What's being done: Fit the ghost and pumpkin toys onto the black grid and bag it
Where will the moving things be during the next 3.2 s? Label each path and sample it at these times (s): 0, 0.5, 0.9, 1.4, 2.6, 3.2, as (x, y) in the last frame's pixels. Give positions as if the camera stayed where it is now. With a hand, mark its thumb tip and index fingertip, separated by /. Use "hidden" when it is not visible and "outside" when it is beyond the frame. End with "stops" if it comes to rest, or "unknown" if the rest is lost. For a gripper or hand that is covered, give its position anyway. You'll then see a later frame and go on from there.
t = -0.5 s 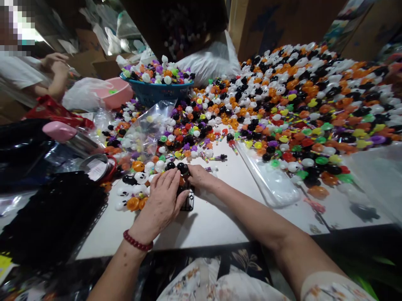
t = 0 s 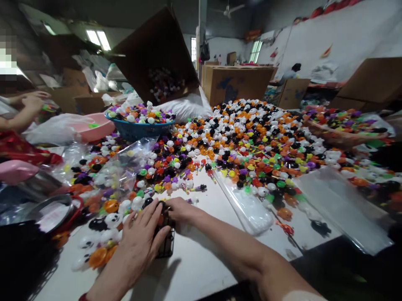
black toy with red stem: hidden hidden (181, 226) (170, 244) (165, 247) (156, 249)
left hand: (164, 226)/(164, 206) (175, 290)/(181, 277) (164, 280)/(170, 264) (163, 281)/(171, 263) (152, 236)/(150, 223) (158, 218)/(152, 214)
right hand: (167, 213)/(164, 210) (210, 181)/(211, 180) (172, 249)/(174, 245) (172, 255)/(170, 255) (174, 257)/(167, 255) (165, 226)/(161, 227)

